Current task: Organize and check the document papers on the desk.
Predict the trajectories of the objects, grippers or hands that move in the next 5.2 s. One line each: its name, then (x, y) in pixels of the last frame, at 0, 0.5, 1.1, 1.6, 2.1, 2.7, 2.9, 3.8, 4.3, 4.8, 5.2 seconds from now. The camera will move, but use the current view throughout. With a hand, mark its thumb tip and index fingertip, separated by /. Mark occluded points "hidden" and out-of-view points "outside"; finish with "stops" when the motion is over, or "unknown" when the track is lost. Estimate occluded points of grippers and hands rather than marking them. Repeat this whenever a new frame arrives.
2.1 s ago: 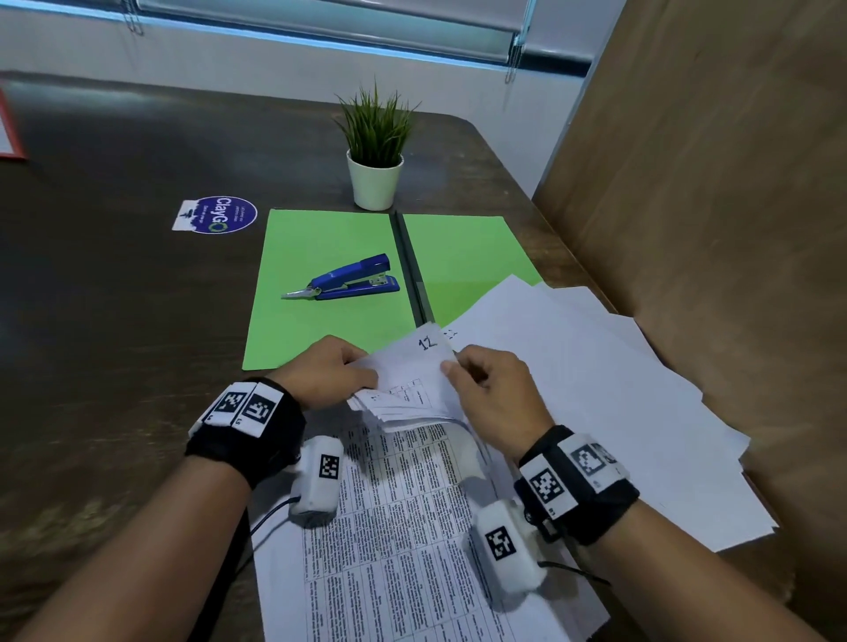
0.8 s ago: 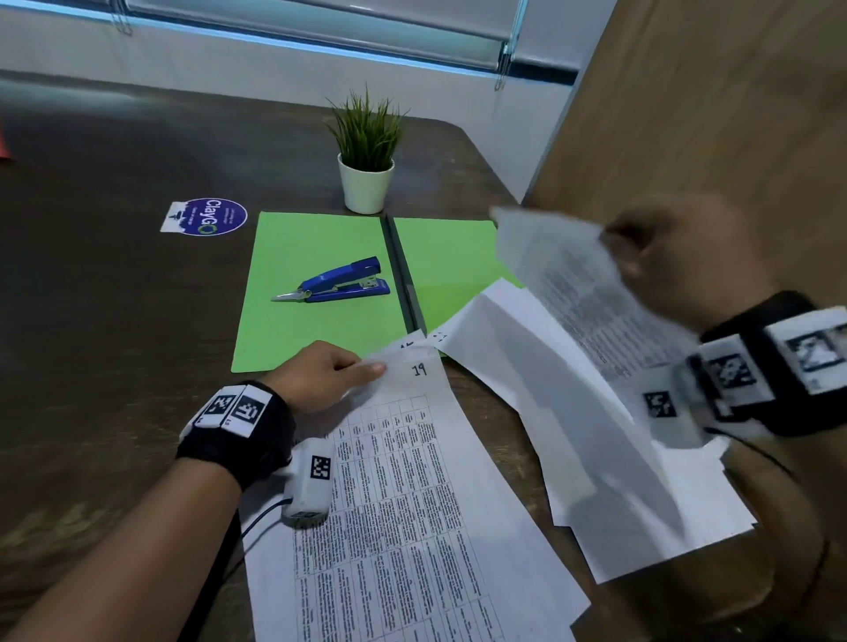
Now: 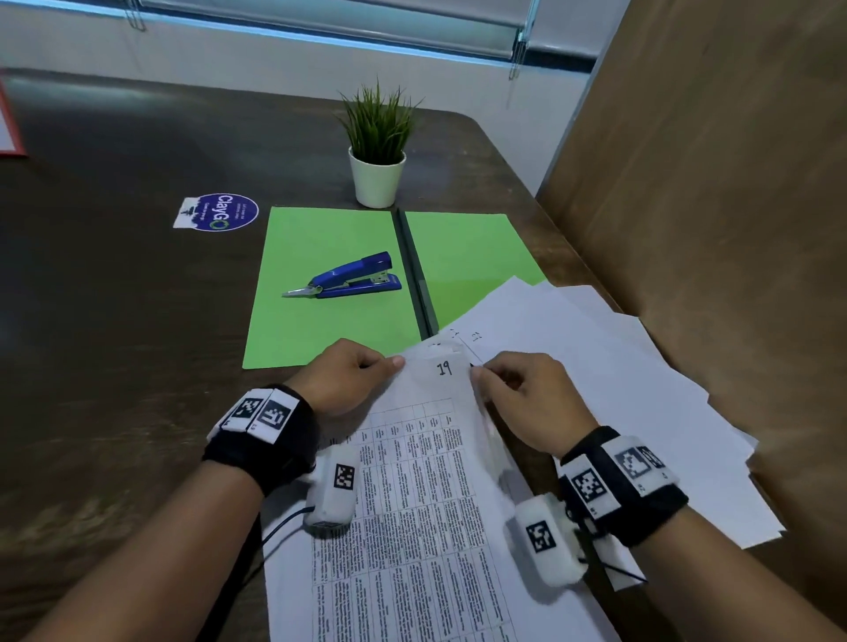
stack of printed documents: (410, 510) (405, 525) (410, 529) (411, 527) (408, 526) (414, 525) (412, 524) (410, 529) stops
left hand: (404, 356)/(367, 387) (407, 357)/(380, 393) (405, 391)/(402, 382) (411, 372)/(400, 385) (409, 362)/(398, 393) (414, 371)/(408, 392) (411, 394)/(407, 388) (406, 378)/(410, 382) (415, 395)/(416, 379) (414, 379)/(420, 377) (401, 406)/(401, 372)
right hand: (475, 369)/(481, 389) (458, 425)/(468, 376) (463, 425)/(469, 396) (472, 410)/(475, 413) (461, 430)/(456, 427) (464, 417)/(455, 406) (454, 422)/(447, 389) (454, 429)/(449, 396) (450, 438)/(446, 389) (447, 438)/(445, 387) (466, 411)/(459, 384)

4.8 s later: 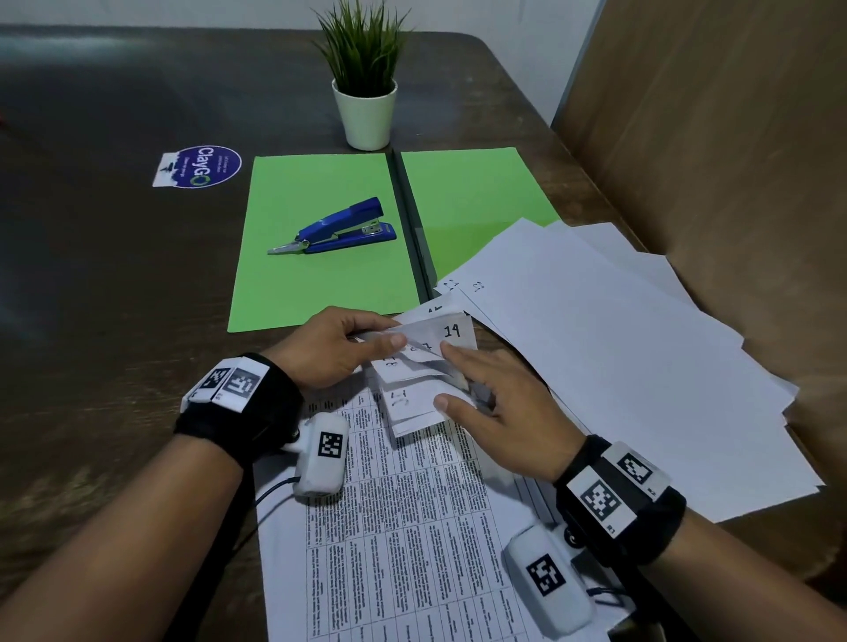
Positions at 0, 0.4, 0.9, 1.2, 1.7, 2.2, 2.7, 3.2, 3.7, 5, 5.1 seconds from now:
stack of printed documents: (406, 492) (405, 493) (405, 492) (404, 492) (405, 489) (405, 480) (405, 475) (403, 474) (396, 473) stops
printed sheet numbered 13: hidden hidden (445, 318) (438, 335) (433, 330) (426, 328) (415, 323) (417, 327) (418, 329) (515, 381) (541, 343)
left hand: (404, 336)/(413, 334) (393, 364)/(392, 329) (399, 338)/(405, 335) (397, 354)/(404, 343) (394, 338)/(401, 339) (392, 351)/(397, 340) (392, 350)/(397, 341) (394, 349)/(396, 342) (385, 342)/(386, 353) (383, 340)/(368, 352) (379, 342)/(371, 349)
right hand: (441, 397)/(440, 343) (462, 368)/(456, 339) (455, 374)/(449, 366) (463, 374)/(460, 360) (449, 346)/(447, 357) (452, 334)/(461, 354) (459, 331)/(434, 305) (458, 318)/(451, 324) (442, 329)/(481, 352) (584, 305)/(587, 324) (636, 246)/(631, 261)

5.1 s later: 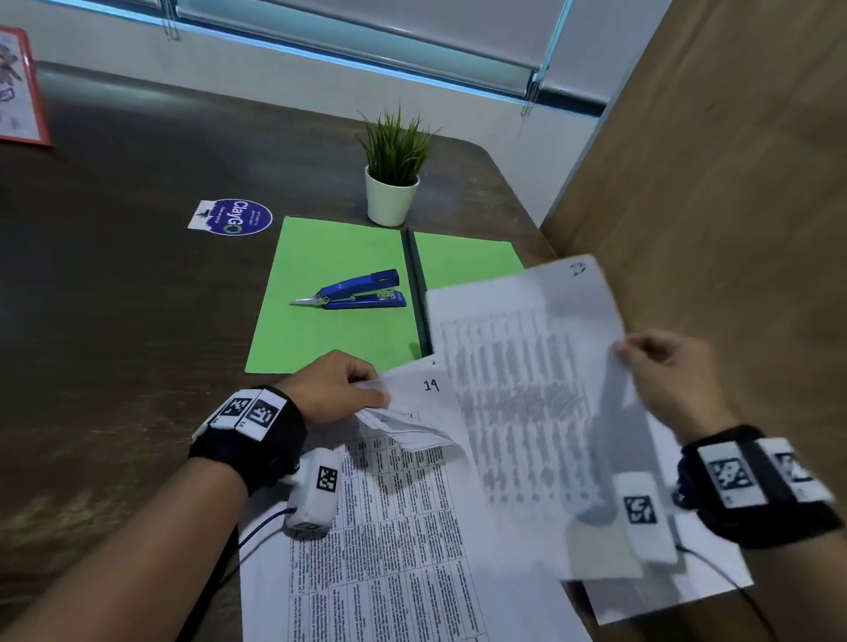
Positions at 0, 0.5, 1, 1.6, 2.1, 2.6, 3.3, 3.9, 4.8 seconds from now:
printed sheet numbered 13: (532, 417) (626, 339) (605, 455) (601, 448) (601, 448) (601, 448) hidden hidden hidden
printed sheet numbered 14: hidden hidden hidden hidden hidden (416, 401) (556, 439) (598, 424) (595, 449)
left hand: (390, 398)/(379, 405) (390, 400)/(383, 403) (385, 402)/(385, 395) (390, 403)/(386, 394) (379, 406)/(374, 382) (387, 397)/(384, 403) (384, 400)/(380, 405) (384, 404)/(400, 379) (392, 398)/(391, 398)
right hand: (615, 344)/(611, 357) (600, 272)/(625, 297) (494, 396)/(517, 412) (431, 409)/(454, 416) (436, 397)/(438, 376) (438, 424)/(457, 436) (632, 337)/(622, 337) (538, 367)/(548, 377) (443, 395)/(450, 417)

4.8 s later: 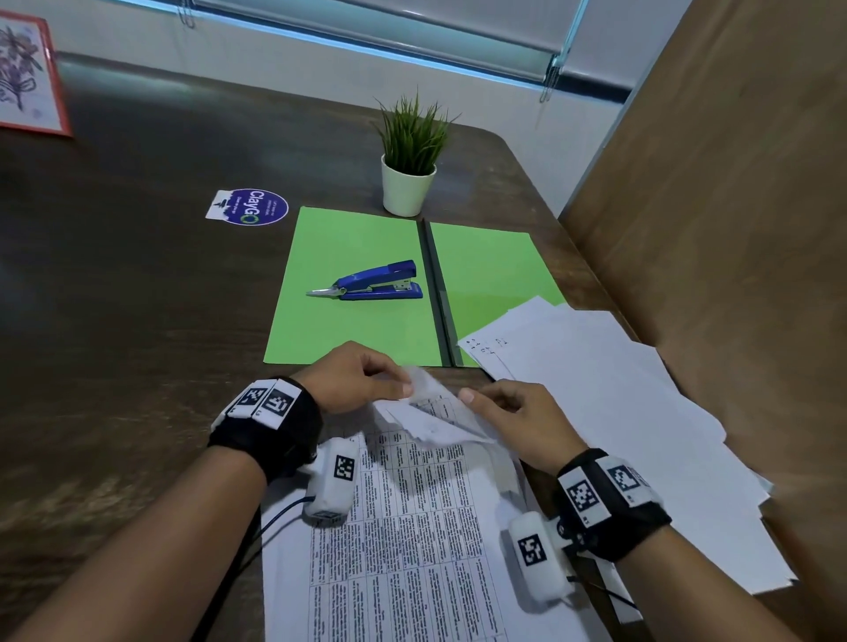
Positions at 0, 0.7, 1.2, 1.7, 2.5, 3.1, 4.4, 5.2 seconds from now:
printed sheet numbered 15: hidden (512, 431) (671, 272) (619, 428) (631, 449) stops
left hand: (410, 391)/(409, 390) (409, 387)/(406, 387) (403, 333)/(410, 369) (408, 375)/(401, 391) (394, 373)/(397, 373) (411, 378)/(400, 395) (401, 389)/(406, 390) (414, 395)/(409, 392)
right hand: (463, 388)/(469, 410) (522, 388)/(540, 406) (765, 153)/(767, 165) (551, 393)/(554, 405) (484, 437)/(481, 431) (475, 436)/(487, 438) (472, 417)/(475, 435) (480, 411)/(483, 402)

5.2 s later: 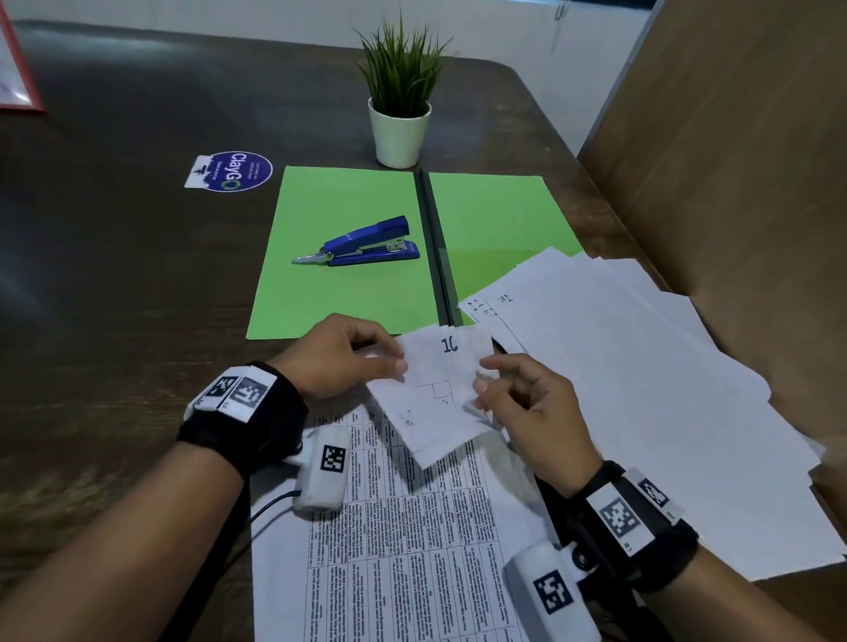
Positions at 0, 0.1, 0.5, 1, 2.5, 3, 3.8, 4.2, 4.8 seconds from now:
printed sheet numbered 16: (434, 381) (434, 382) (433, 383) (440, 375) (692, 283) (657, 418) stops
left hand: (406, 366)/(402, 363) (402, 377)/(406, 349) (402, 376)/(403, 354) (405, 370)/(400, 372) (397, 380)/(407, 335) (399, 379)/(377, 344) (398, 380)/(383, 362) (402, 376)/(396, 358) (403, 335)/(401, 360)
right hand: (479, 381)/(481, 371) (475, 390)/(478, 371) (472, 394)/(478, 374) (471, 397)/(473, 403) (713, 159)/(714, 178) (554, 364)/(569, 374) (443, 418)/(451, 377) (444, 425)/(439, 403) (454, 415)/(454, 426)

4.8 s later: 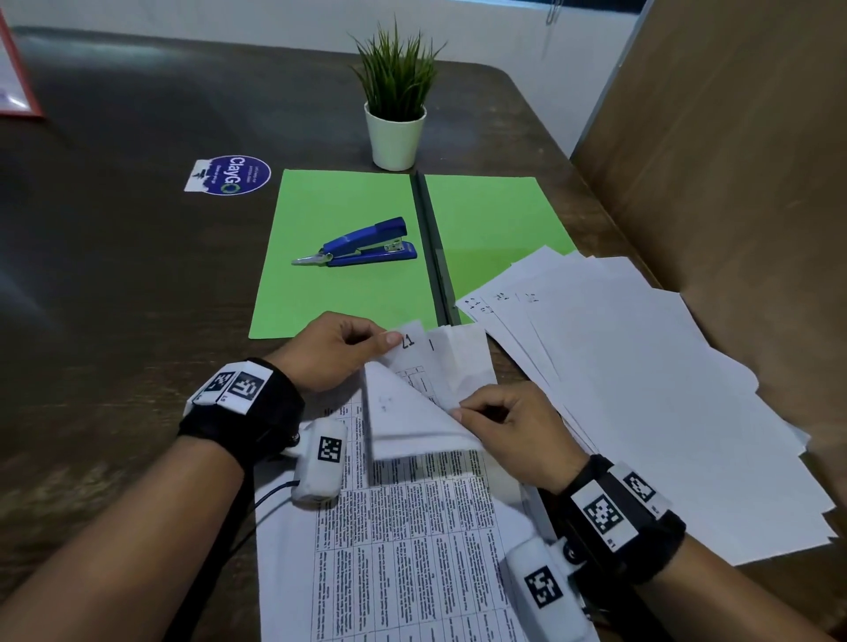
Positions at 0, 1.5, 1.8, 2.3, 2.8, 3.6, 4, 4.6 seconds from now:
printed sheet numbered 17: hidden hidden hidden (422, 360) (422, 359) (447, 391) (483, 411) (677, 213)
left hand: (403, 332)/(400, 356) (378, 366)/(396, 351) (385, 339)/(397, 348) (390, 372)/(398, 346) (390, 374)/(398, 342) (393, 371)/(391, 368) (393, 368)/(390, 366) (393, 360)/(394, 363)
right hand: (452, 409)/(453, 420) (416, 412)/(406, 402) (419, 417)/(406, 402) (448, 378)/(454, 357) (443, 376)/(458, 356) (485, 365)/(494, 377) (506, 402)/(518, 428) (712, 135)/(696, 153)

